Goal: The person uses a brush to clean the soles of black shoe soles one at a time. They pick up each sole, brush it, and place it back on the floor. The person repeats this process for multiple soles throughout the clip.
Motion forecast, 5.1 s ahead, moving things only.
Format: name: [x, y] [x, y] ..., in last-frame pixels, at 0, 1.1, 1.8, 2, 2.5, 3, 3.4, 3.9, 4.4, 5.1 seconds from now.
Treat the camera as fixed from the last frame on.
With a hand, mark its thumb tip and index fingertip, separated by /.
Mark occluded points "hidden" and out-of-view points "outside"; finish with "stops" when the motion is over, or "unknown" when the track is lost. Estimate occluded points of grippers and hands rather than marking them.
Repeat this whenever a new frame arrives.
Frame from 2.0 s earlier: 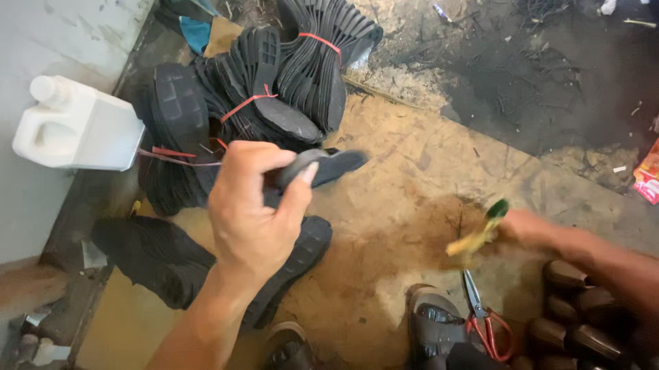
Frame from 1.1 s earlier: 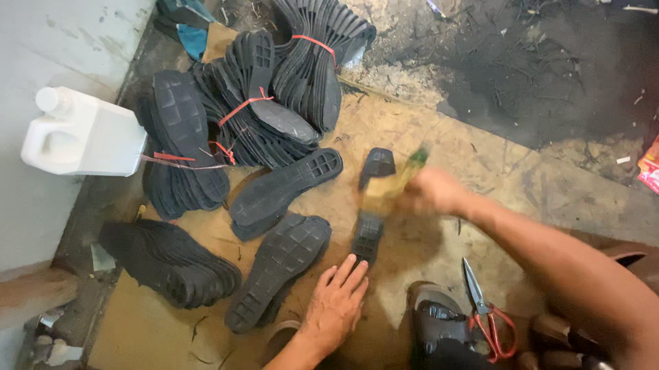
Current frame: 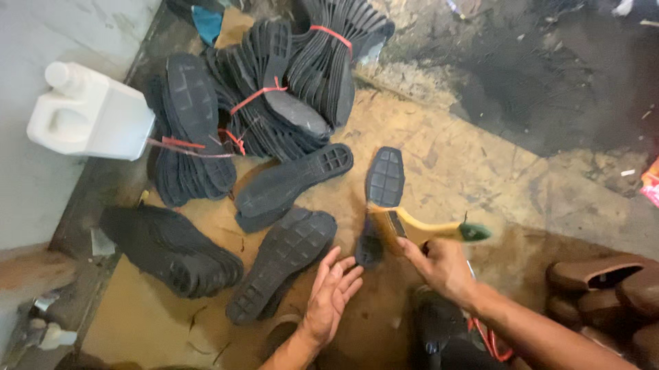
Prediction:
yellow paintbrush with green tip: [420, 228] [417, 251] [392, 287] [392, 258] [390, 229] [410, 215] [506, 180] [556, 174] [403, 203] [391, 264]
black rubber shoe sole: [380, 203] [380, 203] [380, 203] [380, 203] [388, 202] [386, 202] [400, 183] [402, 193] [394, 192] [396, 191]
left hand: [334, 267]/[339, 248] [330, 264]/[339, 247] [332, 265]/[346, 250] [370, 303]/[368, 278] [368, 303]/[369, 284] [372, 284]/[374, 266] [383, 228]/[390, 205] [366, 250]/[360, 225] [370, 286]/[373, 262] [336, 245]/[343, 228]
right hand: [402, 262]/[417, 275] [400, 279]/[418, 285] [406, 302]/[405, 291] [399, 276]/[393, 262] [412, 212]/[404, 202] [415, 234]/[410, 221] [477, 184]/[475, 194] [525, 172]/[519, 171] [415, 222]/[410, 208] [398, 273]/[397, 262]

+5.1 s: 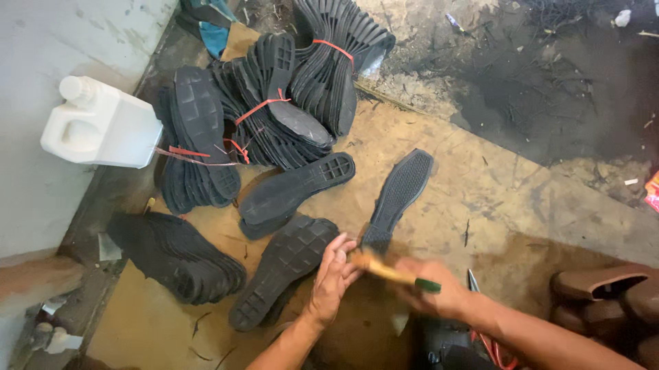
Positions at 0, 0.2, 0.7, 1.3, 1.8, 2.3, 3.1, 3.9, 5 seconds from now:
yellow paintbrush with green tip: [391, 273] [410, 279] [367, 330] [375, 289] [408, 187] [482, 169] [528, 115] [489, 222] [437, 168]
black rubber shoe sole: [396, 200] [397, 203] [397, 182] [379, 220] [375, 227] [345, 245] [278, 256] [268, 271] [268, 271]
black rubber shoe sole: [297, 188] [297, 188] [297, 188] [297, 188] [297, 188] [297, 188] [297, 188] [304, 185] [384, 220]
left hand: [337, 253]/[345, 236] [363, 261]/[361, 243] [370, 228]/[369, 205] [345, 275]/[350, 255] [344, 273]/[347, 253] [298, 303]/[304, 277] [279, 278]/[277, 255] [342, 178]/[348, 169] [364, 294]/[370, 270]
right hand: [399, 283]/[397, 272] [400, 303]/[396, 293] [377, 341]/[382, 330] [384, 304]/[374, 283] [411, 203]/[404, 191] [462, 175]/[465, 171] [494, 124]/[500, 119] [496, 228]/[493, 216] [434, 196]/[431, 191]

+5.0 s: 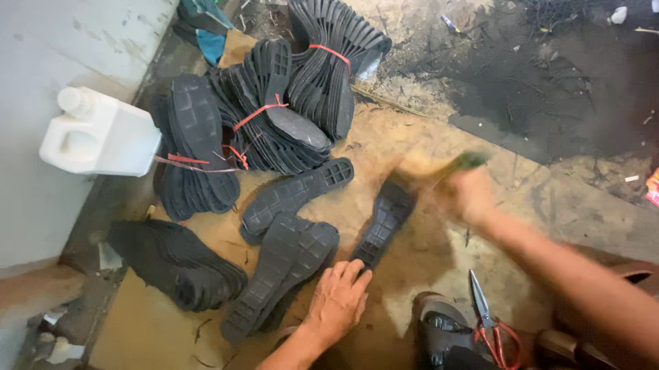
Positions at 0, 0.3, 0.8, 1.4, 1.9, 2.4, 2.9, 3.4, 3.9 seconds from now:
yellow paintbrush with green tip: [435, 169] [485, 108] [434, 222] [439, 244] [421, 267] [490, 162] [442, 174] [492, 168] [577, 167]
black rubber shoe sole: [383, 222] [387, 216] [400, 208] [400, 208] [400, 208] [406, 214] [400, 218] [410, 200] [392, 208]
left hand: [365, 296]/[370, 272] [367, 298]/[369, 273] [351, 269]/[355, 248] [344, 264]/[352, 245] [351, 271]/[357, 251] [377, 312]/[381, 293] [378, 308]/[380, 293] [392, 254]/[397, 234] [362, 269]/[356, 253]
right hand: [432, 196]/[429, 191] [463, 128]/[474, 138] [415, 256]/[427, 266] [414, 272]/[414, 268] [410, 282]/[408, 270] [455, 195]/[465, 206] [445, 188]/[449, 185] [465, 177]/[466, 178] [533, 160]/[532, 164]

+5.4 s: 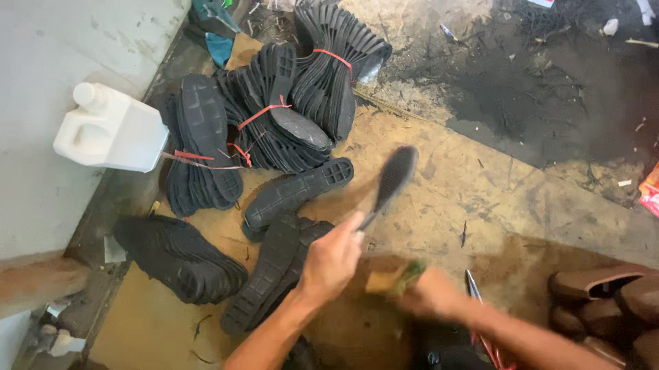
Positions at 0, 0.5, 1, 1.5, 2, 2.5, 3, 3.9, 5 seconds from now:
yellow paintbrush with green tip: [394, 281] [399, 203] [461, 171] [459, 178] [485, 132] [538, 158] [517, 139] [441, 139] [412, 250]
black rubber shoe sole: [388, 187] [371, 240] [361, 239] [276, 264] stops
black rubber shoe sole: [298, 190] [298, 190] [298, 190] [298, 190] [298, 190] [301, 187] [391, 206] [385, 212] [386, 210]
left hand: [358, 238]/[357, 214] [346, 280]/[347, 262] [320, 290]/[323, 268] [244, 318]/[231, 293] [321, 223]/[326, 196] [336, 181]/[344, 169] [358, 252]/[352, 229] [362, 297]/[362, 282] [341, 261]/[345, 247]
right hand: [399, 300]/[392, 285] [406, 228]/[396, 220] [436, 187]/[439, 182] [436, 200]/[440, 198] [456, 158]/[463, 154] [523, 182]/[523, 169] [489, 164]/[500, 169] [433, 173]/[438, 169] [402, 281]/[409, 284]

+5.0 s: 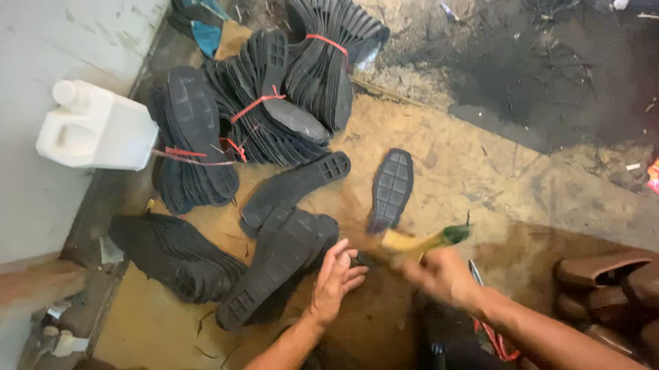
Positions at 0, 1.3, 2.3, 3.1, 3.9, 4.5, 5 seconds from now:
yellow paintbrush with green tip: [414, 244] [473, 121] [558, 143] [464, 134] [415, 258] [447, 214] [416, 178]
black rubber shoe sole: [387, 203] [388, 206] [434, 159] [386, 202] [387, 196] [374, 223] [370, 228]
left hand: [341, 257]/[346, 242] [364, 297]/[364, 284] [363, 232]/[378, 218] [370, 288]/[369, 271] [372, 256]/[369, 229] [347, 265]/[348, 247] [347, 270]/[347, 250]
right hand: [405, 275]/[412, 278] [441, 146]/[439, 143] [520, 140]/[519, 143] [442, 166]/[446, 166] [404, 288]/[398, 276] [425, 239]/[419, 229] [415, 186]/[412, 176]

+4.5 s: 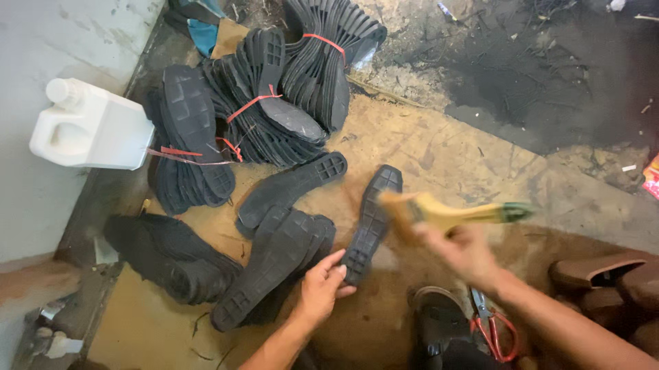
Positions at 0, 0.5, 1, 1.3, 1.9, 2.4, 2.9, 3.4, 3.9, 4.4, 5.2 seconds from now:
yellow paintbrush with green tip: [445, 216] [414, 179] [450, 178] [351, 322] [437, 251] [390, 165] [447, 94] [447, 146] [397, 182] [405, 230] [418, 230]
black rubber shoe sole: [372, 224] [368, 229] [285, 252] [267, 251] stops
black rubber shoe sole: [291, 186] [291, 186] [291, 186] [291, 186] [291, 186] [281, 192] [357, 177] [380, 210] [380, 203] [383, 198] [383, 198]
left hand: [345, 266]/[346, 249] [345, 271]/[345, 252] [251, 300]/[254, 278] [232, 310]/[223, 289] [322, 209]/[335, 181] [335, 195]/[336, 192] [318, 209]/[311, 191] [361, 292]/[366, 266] [360, 296]/[365, 275] [340, 257]/[339, 240] [330, 251]/[338, 235]
right hand: [424, 241]/[418, 231] [413, 187]/[410, 177] [423, 203]/[426, 199] [371, 313]/[367, 302] [450, 231]/[440, 226] [396, 174]/[387, 159] [434, 110]/[441, 95] [424, 179]/[420, 170] [412, 181]/[418, 180] [391, 242]/[397, 238] [395, 266]/[397, 267]

